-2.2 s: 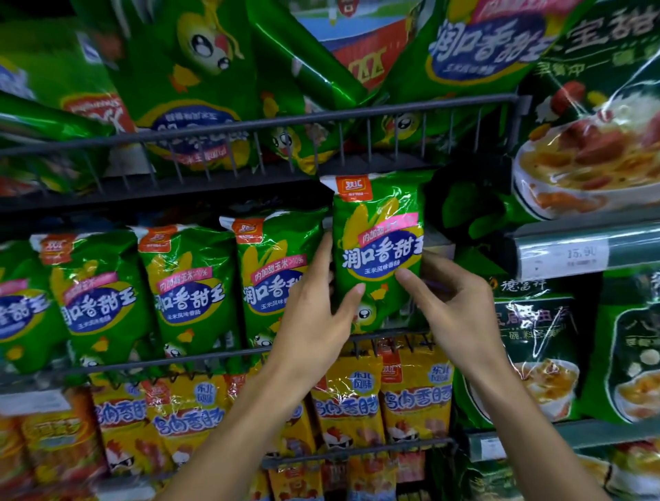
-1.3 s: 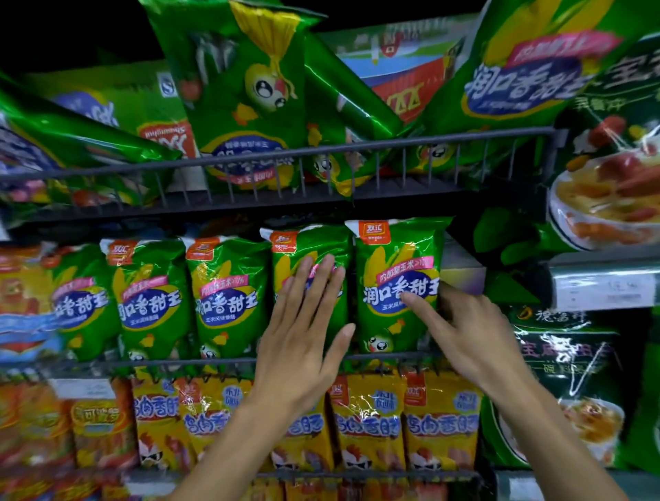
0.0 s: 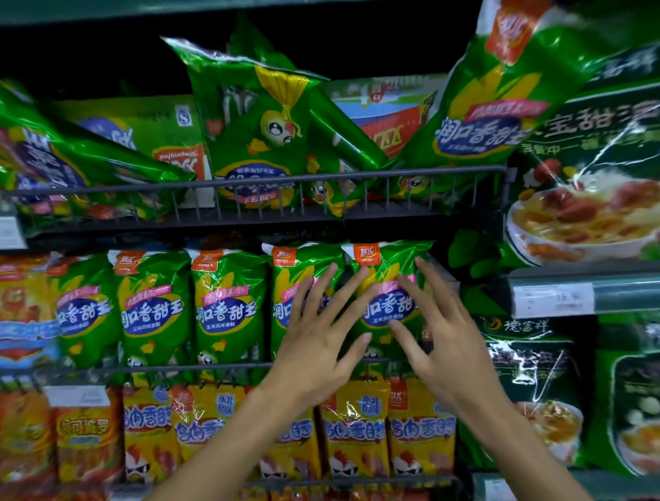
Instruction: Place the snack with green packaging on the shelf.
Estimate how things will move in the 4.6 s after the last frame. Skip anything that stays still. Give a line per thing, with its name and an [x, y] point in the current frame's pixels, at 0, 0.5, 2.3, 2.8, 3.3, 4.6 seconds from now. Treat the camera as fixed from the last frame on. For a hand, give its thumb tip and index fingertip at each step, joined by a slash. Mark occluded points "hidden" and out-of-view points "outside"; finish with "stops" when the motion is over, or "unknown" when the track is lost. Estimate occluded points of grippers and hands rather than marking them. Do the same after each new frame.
green corn sausage pack: [253, 134] [253, 134] [186, 7] [202, 112] [109, 35] [244, 84]
green corn sausage pack: [338, 139] [338, 139] [338, 139] [338, 139] [287, 154] [369, 115]
left hand: [370, 332]/[375, 281] [261, 262]/[265, 220] unknown
right hand: [389, 319]/[399, 274] [356, 266]/[355, 210] outside outside [252, 165]/[253, 104] [367, 114]/[385, 100]

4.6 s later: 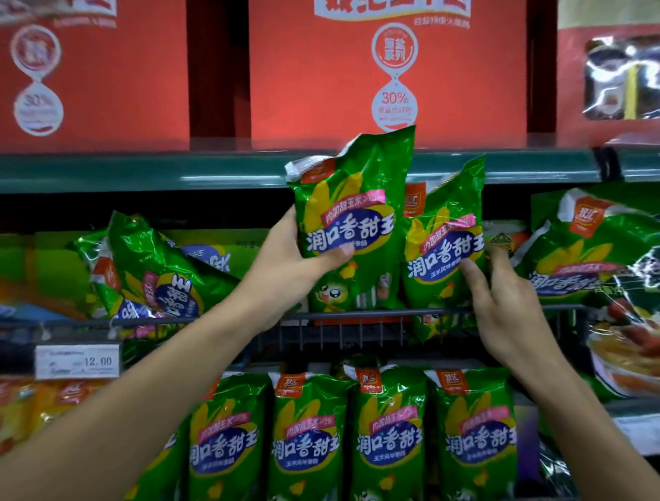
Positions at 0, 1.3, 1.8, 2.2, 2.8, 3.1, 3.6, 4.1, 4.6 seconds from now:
green corn sausage pack: [349, 227] [348, 259] [343, 263] [349, 260] stops
green corn sausage pack: [443, 248] [438, 243] [429, 252] [431, 251] [431, 254] [423, 257] [428, 256] [430, 253] [437, 257]
left hand: [352, 252]/[337, 212] [338, 241]/[330, 247] [333, 271]/[305, 211] [375, 298]/[382, 248] [386, 301]/[386, 254] [386, 300]/[386, 244] [404, 302]/[405, 259] [426, 289]/[409, 235] [422, 305]/[422, 259]
right hand: [467, 261]/[472, 245] [371, 259]/[386, 274] [382, 287]/[390, 263] [412, 286]/[421, 248] [455, 251]/[475, 206] [452, 243]/[462, 214] [455, 242]/[466, 227] [448, 240]/[462, 226] [432, 300]/[433, 256]

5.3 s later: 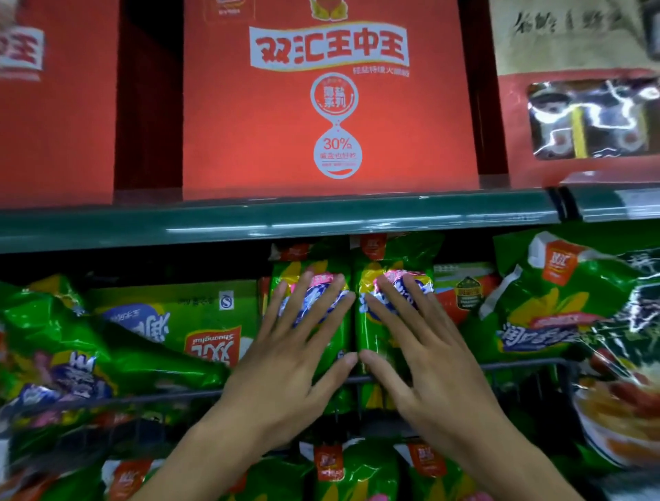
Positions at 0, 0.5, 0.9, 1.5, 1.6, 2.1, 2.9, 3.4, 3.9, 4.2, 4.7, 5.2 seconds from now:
green corn sausage pack: [311, 315] [298, 322] stops
green corn sausage pack: [396, 310] [414, 311] stops
green corn sausage pack: [547, 310] [547, 310] [522, 309] [492, 288] [483, 280] [478, 299] [482, 306] [476, 300] [475, 305] [483, 307] [476, 306] [483, 307]
left hand: [358, 352]/[353, 283] [448, 362]/[440, 296] [526, 338]/[492, 295] [492, 309]/[466, 272] [487, 301]/[462, 268] [487, 334]/[449, 261] [481, 341]/[478, 285] [463, 323]/[464, 264] [484, 331]/[478, 270] [487, 341]/[492, 282] [497, 331]/[488, 269] [501, 334]/[500, 272]
right hand: [363, 350]/[368, 288] [491, 373]/[479, 342] [584, 368]/[592, 322] [550, 322]/[579, 273] [550, 308]/[568, 257] [523, 312]/[528, 263] [518, 355]/[518, 304] [525, 324]/[514, 274] [493, 325]/[501, 271] [510, 336]/[518, 280] [496, 335]/[493, 277] [517, 337]/[514, 281]

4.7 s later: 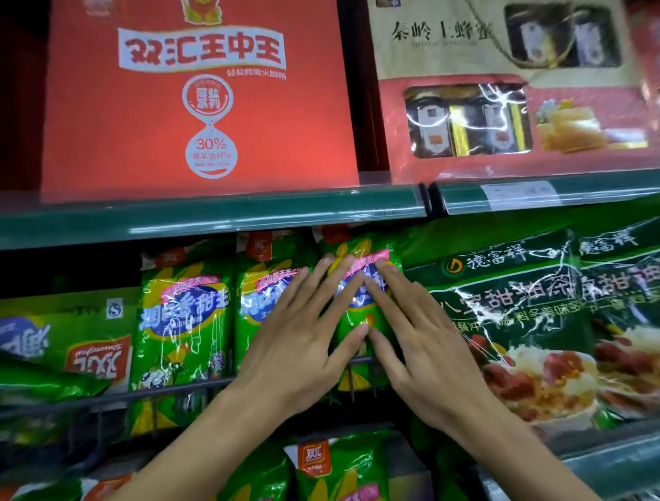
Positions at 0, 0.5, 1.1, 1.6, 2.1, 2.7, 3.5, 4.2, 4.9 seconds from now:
green corn sausage pack: [271, 305] [271, 305] [277, 312] [270, 314] [274, 313] [254, 317] stops
green corn sausage pack: [361, 302] [363, 302] [364, 303] [363, 303] [357, 302] [336, 303] stops
green corn sausage pack: [36, 387] [36, 387] [36, 387] [36, 387] [36, 387] [36, 387] outside outside [9, 343]
left hand: [368, 324]/[364, 264] [366, 326]/[368, 266] [322, 358]/[328, 304] [305, 346]/[303, 286] [316, 323]/[312, 265] [110, 424]/[132, 346] outside outside/[6, 327] [36, 337]/[69, 316]
right hand: [372, 328]/[371, 272] [387, 329]/[388, 274] [357, 359]/[349, 302] [330, 337]/[331, 287] [320, 305]/[332, 260] [170, 405]/[182, 342] outside [30, 354]/[41, 366] [39, 367]/[57, 321]

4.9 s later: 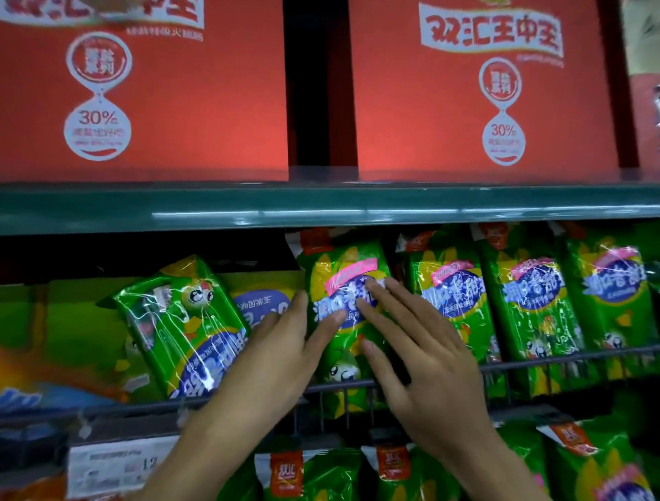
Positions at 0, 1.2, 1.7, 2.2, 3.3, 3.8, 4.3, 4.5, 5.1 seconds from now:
green corn sausage pack: [186, 336] [186, 336] [186, 336] [186, 336] [149, 345] [254, 343] [349, 341] [308, 269] [248, 272]
left hand: [342, 310]/[309, 291] [357, 329]/[312, 294] [372, 356]/[381, 293] [166, 386]/[155, 344] [121, 416]/[89, 364] unknown
right hand: [366, 340]/[363, 296] [382, 385]/[381, 327] [372, 383]/[385, 316] [293, 388]/[285, 320] [264, 357]/[285, 306] unknown

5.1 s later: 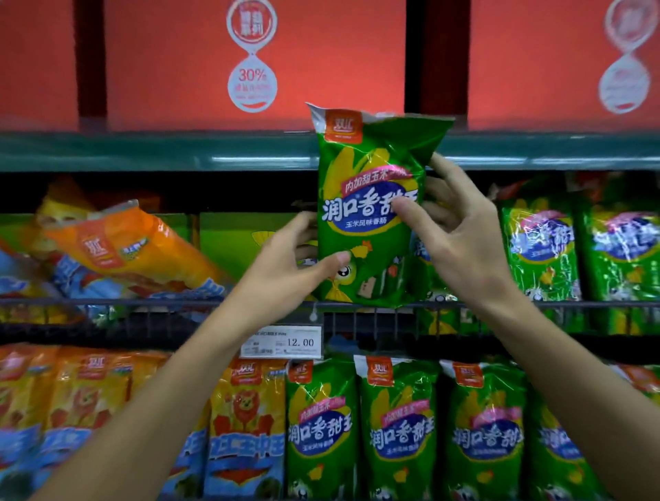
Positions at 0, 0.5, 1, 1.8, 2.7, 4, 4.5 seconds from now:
green corn sausage pack: [438, 274] [438, 274] [438, 274] [467, 235] [499, 243] [519, 237] [547, 248]
green corn sausage pack: [369, 207] [365, 253] [362, 251] [358, 258] [364, 246] stops
left hand: [350, 256]/[341, 215] [355, 273]/[344, 258] [351, 259]/[326, 279] [343, 251]/[314, 266] [438, 272]/[412, 262] [471, 286]/[480, 236] [465, 294]/[475, 241]
right hand: [397, 203]/[419, 153] [390, 245]/[414, 194] [388, 296]/[389, 250] [406, 286]/[405, 256] [462, 288]/[479, 249] [471, 303]/[480, 256] [491, 317]/[489, 274]

